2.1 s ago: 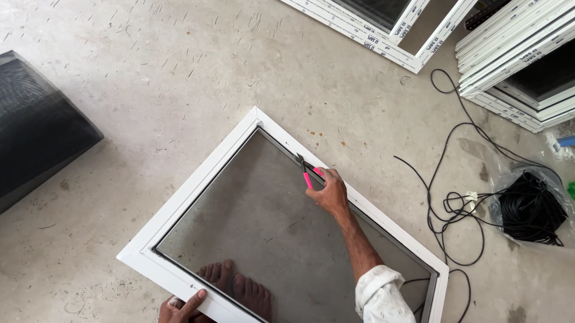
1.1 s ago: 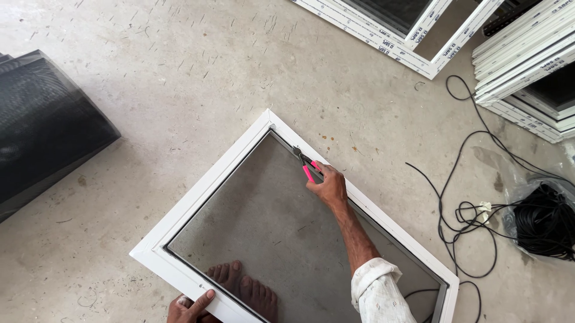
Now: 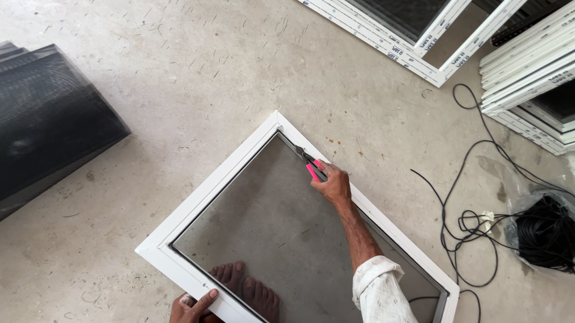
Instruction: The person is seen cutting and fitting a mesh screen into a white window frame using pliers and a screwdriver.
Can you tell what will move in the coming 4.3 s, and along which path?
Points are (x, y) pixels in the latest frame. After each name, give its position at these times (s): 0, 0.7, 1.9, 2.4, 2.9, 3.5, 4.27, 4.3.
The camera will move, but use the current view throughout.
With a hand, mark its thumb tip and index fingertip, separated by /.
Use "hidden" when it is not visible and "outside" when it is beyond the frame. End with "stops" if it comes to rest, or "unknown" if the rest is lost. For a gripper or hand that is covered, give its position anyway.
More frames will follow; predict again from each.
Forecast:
pink-handled pliers: (312, 164) (307, 161) (305, 160) (302, 159) (302, 155) stops
right hand: (314, 180)/(321, 160) (308, 179)/(317, 158) (307, 176)/(313, 156) (304, 175)/(311, 155) (302, 171)/(309, 152) (299, 171)/(307, 152) (304, 169)/(309, 150) (304, 169)/(309, 150)

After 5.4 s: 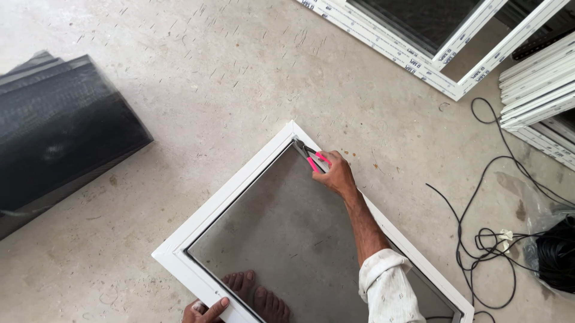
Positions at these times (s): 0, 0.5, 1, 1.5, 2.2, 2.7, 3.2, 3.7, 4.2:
white window frame with mesh screen: (318, 265) (320, 265) (320, 266) (319, 266) (320, 265) (321, 263) (323, 262) (321, 263) (334, 274)
pink-handled pliers: (313, 156) (312, 152) (310, 150) (309, 150) (305, 150) (305, 153) (305, 158) (310, 155) (343, 172)
left hand: (225, 296)/(227, 284) (228, 296)/(228, 284) (224, 305)/(220, 303) (224, 307)/(220, 303) (225, 306)/(223, 303) (228, 302)/(225, 300) (230, 300)/(227, 301) (228, 300)/(225, 300) (241, 302)/(238, 300)
right hand: (316, 173)/(319, 152) (319, 170)/(320, 147) (324, 168)/(318, 145) (320, 165)/(316, 143) (319, 166)/(314, 143) (311, 171)/(312, 147) (308, 173)/(314, 152) (316, 161)/(322, 151) (337, 184)/(354, 164)

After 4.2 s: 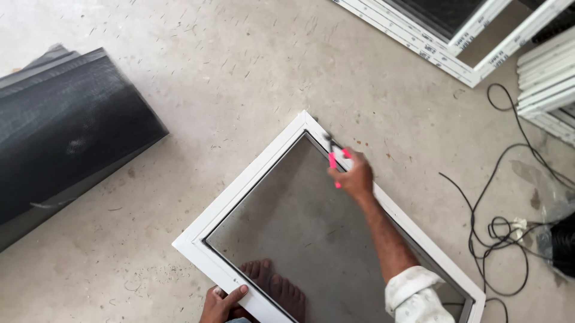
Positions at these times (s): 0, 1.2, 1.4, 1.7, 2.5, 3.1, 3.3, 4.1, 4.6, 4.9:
white window frame with mesh screen: (333, 256) (329, 261) (329, 262) (330, 261) (331, 261) (325, 264) (326, 265) (318, 246) (321, 251) (320, 258)
pink-handled pliers: (336, 156) (312, 158) (301, 158) (301, 156) (311, 154) (311, 151) (316, 151) (336, 165) (312, 149) (308, 150)
left hand: (244, 286)/(242, 285) (240, 291)/(238, 282) (241, 291)/(239, 282) (241, 291)/(238, 284) (239, 292)/(237, 290) (214, 292)/(215, 282) (178, 263)/(180, 261) (285, 135)/(288, 130) (280, 152)/(280, 144) (246, 212)/(244, 200)
right hand: (331, 168)/(347, 147) (299, 170)/(322, 156) (289, 174)/(313, 155) (287, 170)/(312, 154) (304, 168)/(323, 145) (321, 169)/(317, 139) (322, 168)/(324, 140) (331, 178)/(342, 156) (314, 167)/(319, 139) (315, 166)/(313, 140)

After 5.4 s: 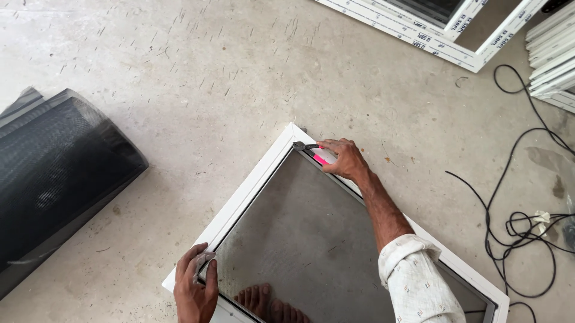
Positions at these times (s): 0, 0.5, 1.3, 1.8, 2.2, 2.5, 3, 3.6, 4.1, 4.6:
white window frame with mesh screen: (332, 272) (335, 271) (351, 277) (371, 285) (368, 280) (368, 274) (364, 279) (359, 277) stops
pink-handled pliers: (316, 153) (318, 150) outside outside (301, 318) (248, 309) (247, 275) (242, 268) stops
left hand: (213, 262)/(211, 254) (212, 264)/(210, 257) (211, 268)/(219, 266) (205, 268)/(209, 267) (205, 279)/(208, 277) (211, 281)/(210, 279) (191, 298)/(179, 293) (203, 303)/(201, 294) (203, 305)/(202, 295) (203, 311)/(202, 298)
right hand: (325, 166)/(320, 142) (326, 162)/(321, 141) outside/(469, 322) unknown

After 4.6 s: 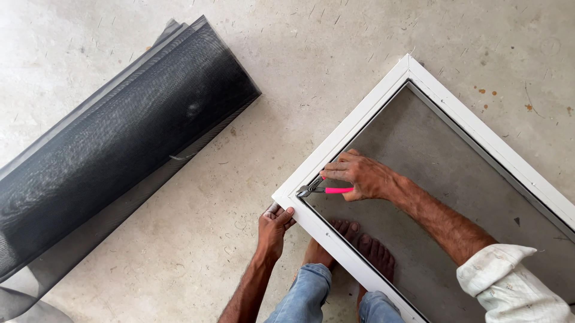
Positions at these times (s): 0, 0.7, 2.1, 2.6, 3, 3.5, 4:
white window frame with mesh screen: (462, 222) (462, 219) hidden hidden hidden (478, 222) (499, 190)
pink-handled pliers: (325, 187) (324, 189) outside stops
right hand: (346, 198)/(322, 174) (342, 199)/(320, 179) outside outside outside (372, 269)/(369, 253) (369, 275)/(371, 263)

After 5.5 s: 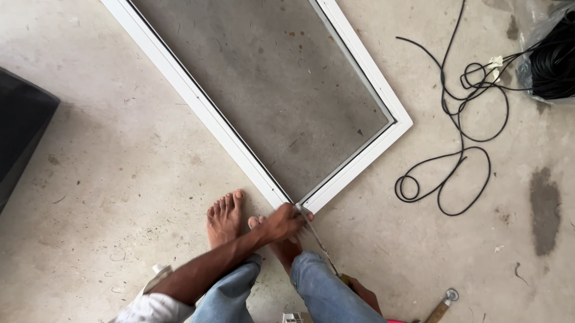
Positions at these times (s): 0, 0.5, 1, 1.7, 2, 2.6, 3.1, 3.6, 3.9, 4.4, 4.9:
white window frame with mesh screen: (265, 72) (262, 73) (265, 82) (262, 79) (257, 84) (261, 81) (255, 83) (241, 77) (246, 64) (246, 76) (258, 62)
yellow-handled screwdriver: (331, 262) (332, 263) (336, 263) (344, 255) (343, 256) (340, 250) (338, 245) (342, 248) (341, 244) (340, 226) (324, 230)
left hand: (310, 218)/(310, 224) (310, 225)/(294, 232) (273, 231)/(269, 230) (316, 215)/(325, 223) (305, 225)/(299, 231) (306, 212)/(315, 231) (302, 208)/(316, 221) (305, 212)/(281, 220) (304, 207)/(292, 212) (300, 209)/(307, 212) (302, 203)/(306, 206)
right hand: (345, 290)/(343, 276) (343, 290)/(342, 269) (348, 289)/(344, 270) (359, 279)/(353, 263) (359, 280)/(354, 262) (359, 274)/(353, 257) (360, 262)/(349, 248) (359, 253)/(350, 239) (361, 252)/(353, 233) (382, 225)/(353, 217) (367, 238)/(344, 224)

